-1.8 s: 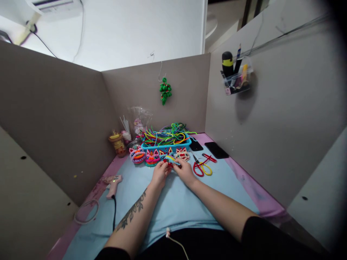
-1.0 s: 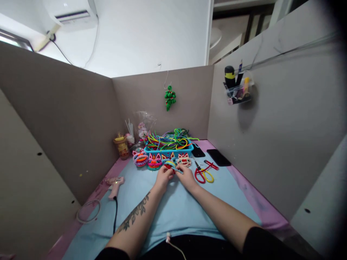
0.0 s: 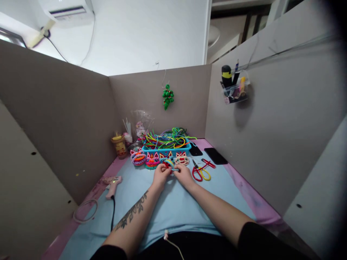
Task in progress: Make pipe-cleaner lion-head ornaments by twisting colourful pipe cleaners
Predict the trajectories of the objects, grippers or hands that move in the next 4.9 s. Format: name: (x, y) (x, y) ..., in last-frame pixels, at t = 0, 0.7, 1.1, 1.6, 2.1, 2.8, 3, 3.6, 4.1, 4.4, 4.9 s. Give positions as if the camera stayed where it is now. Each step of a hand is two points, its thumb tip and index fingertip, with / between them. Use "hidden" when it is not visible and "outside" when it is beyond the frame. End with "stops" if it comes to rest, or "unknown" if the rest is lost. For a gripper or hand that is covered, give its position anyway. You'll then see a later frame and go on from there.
left hand: (172, 168)/(167, 168) (172, 169)/(171, 168) (172, 169)/(172, 168) (172, 170)/(172, 169) (173, 169)/(173, 168) (173, 168)/(171, 167) (173, 168)/(171, 167) (172, 171)/(172, 170) (175, 170)/(175, 168) (175, 170)/(173, 165) (173, 169)/(170, 165)

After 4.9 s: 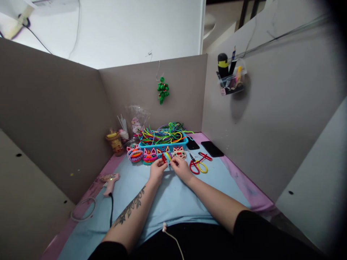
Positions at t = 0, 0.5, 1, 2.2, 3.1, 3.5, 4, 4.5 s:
left hand: (170, 163)/(167, 160) (166, 161)/(164, 159) (164, 158)/(162, 157) (167, 160)/(166, 159) (166, 160)/(164, 158) (167, 160)/(165, 159) (169, 169)/(166, 153) (170, 168)/(169, 158)

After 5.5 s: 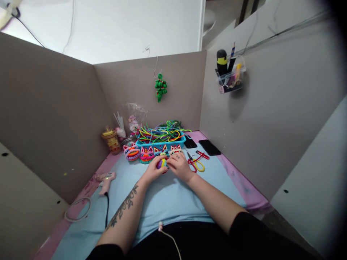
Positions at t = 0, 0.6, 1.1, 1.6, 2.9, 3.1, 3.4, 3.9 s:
multicoloured pipe-cleaner lion head in progress: (163, 164) (163, 163) (165, 157) (166, 157) (166, 157) (166, 157) (165, 159) (162, 155)
left hand: (167, 168)/(167, 157) (168, 168)/(167, 156) (164, 162)/(164, 162) (164, 162)/(165, 163) (164, 162)/(164, 165) (165, 162)/(166, 164) (162, 157)/(162, 157) (160, 157)/(158, 152)

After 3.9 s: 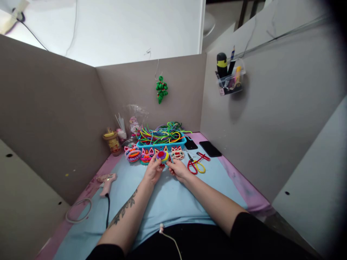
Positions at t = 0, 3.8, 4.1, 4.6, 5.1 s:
left hand: (161, 159)/(159, 153) (157, 161)/(154, 158) (158, 160)/(152, 157) (163, 161)/(156, 155) (164, 160)/(157, 155)

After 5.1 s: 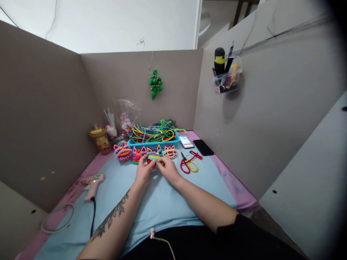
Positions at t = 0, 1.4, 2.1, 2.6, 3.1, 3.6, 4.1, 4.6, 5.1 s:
right hand: (159, 163)/(157, 165) (157, 164)/(157, 164) (161, 162)/(160, 164) (161, 162)/(160, 164) (159, 164)/(159, 165) (158, 165)/(158, 165) (161, 162)/(161, 165) (160, 161)/(159, 154) (160, 162)/(159, 153)

